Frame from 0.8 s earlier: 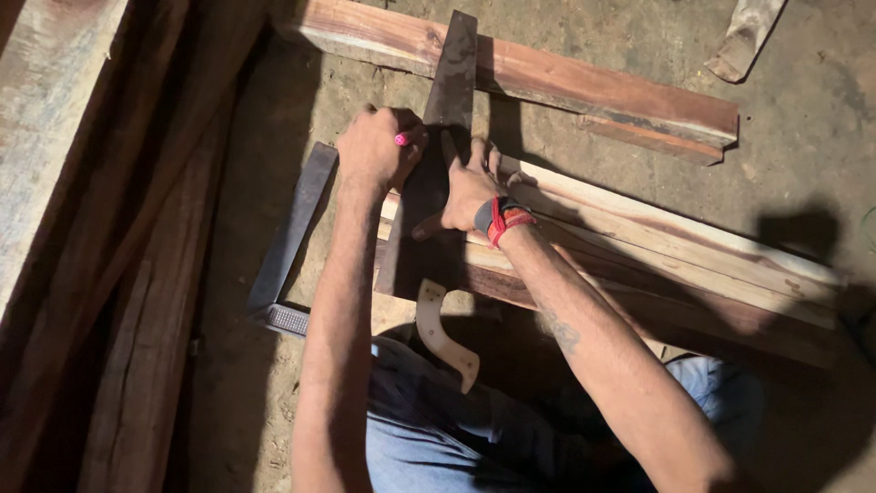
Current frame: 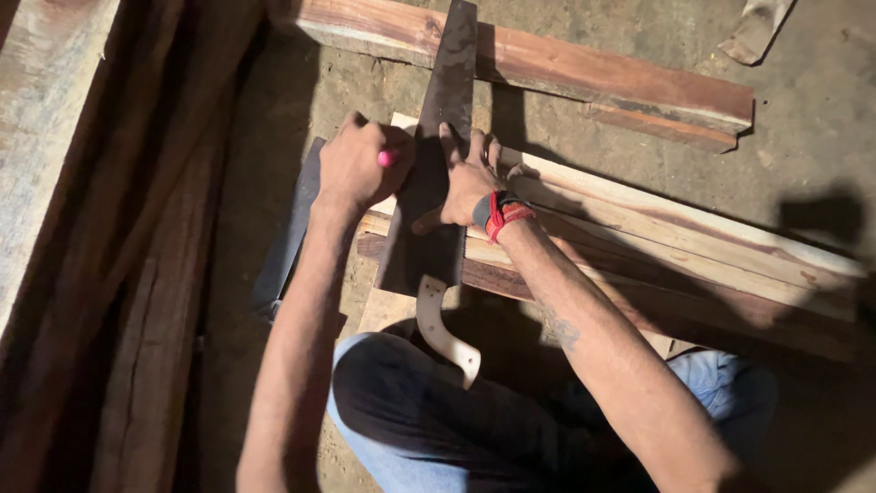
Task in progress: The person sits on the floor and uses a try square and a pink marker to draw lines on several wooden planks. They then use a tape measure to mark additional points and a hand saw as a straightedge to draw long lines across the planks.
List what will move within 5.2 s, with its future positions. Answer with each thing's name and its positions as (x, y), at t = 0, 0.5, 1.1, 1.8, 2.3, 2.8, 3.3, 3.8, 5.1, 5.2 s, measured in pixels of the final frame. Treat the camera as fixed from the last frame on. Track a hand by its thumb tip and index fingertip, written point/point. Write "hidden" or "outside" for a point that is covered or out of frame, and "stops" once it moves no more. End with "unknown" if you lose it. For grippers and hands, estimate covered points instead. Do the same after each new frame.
pink marker: (387, 159) (374, 209) (362, 210) (356, 230) (356, 246) (350, 274) (347, 284) (343, 265) (382, 284) (381, 283)
left hand: (407, 152)/(404, 154) (392, 206)/(392, 206) (389, 208)/(388, 196) (379, 231)/(384, 222) (383, 235)/(388, 223) (376, 262)/(383, 245) (373, 272)/(384, 252) (366, 233)/(360, 202) (379, 275)/(371, 255) (380, 272)/(373, 256)
right hand: (415, 238)/(446, 125) (416, 239)/(444, 125) (418, 236)/(443, 126) (421, 232)/(443, 128) (416, 232)/(444, 126) (421, 230)/(445, 127) (420, 234)/(445, 126) (418, 229)/(445, 125) (420, 219)/(448, 120) (421, 211)/(452, 121)

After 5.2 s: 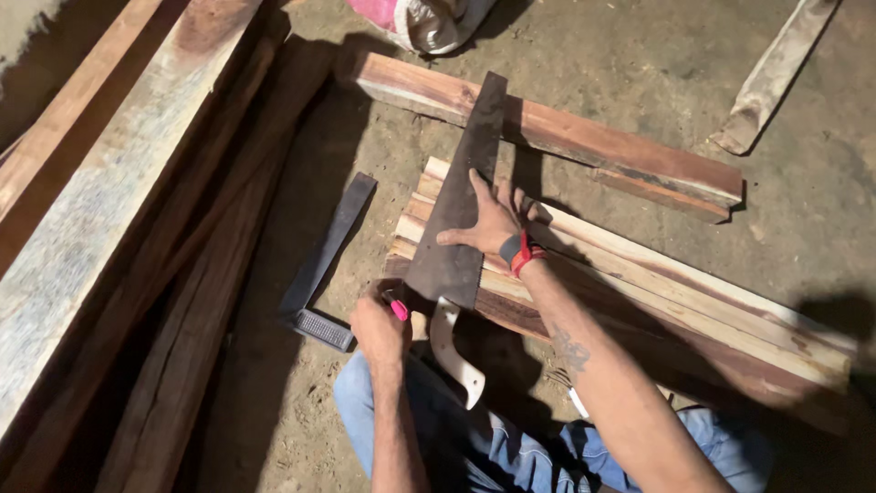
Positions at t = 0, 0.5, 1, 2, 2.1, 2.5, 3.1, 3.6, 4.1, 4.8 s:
right hand: (440, 246)/(475, 173) (430, 232)/(474, 164) (430, 229)/(474, 161) (438, 222)/(481, 167) (444, 206)/(481, 162) (449, 201)/(482, 162) (448, 199)/(478, 161) (448, 200)/(480, 162) (449, 202)/(481, 164) (433, 224)/(481, 165)

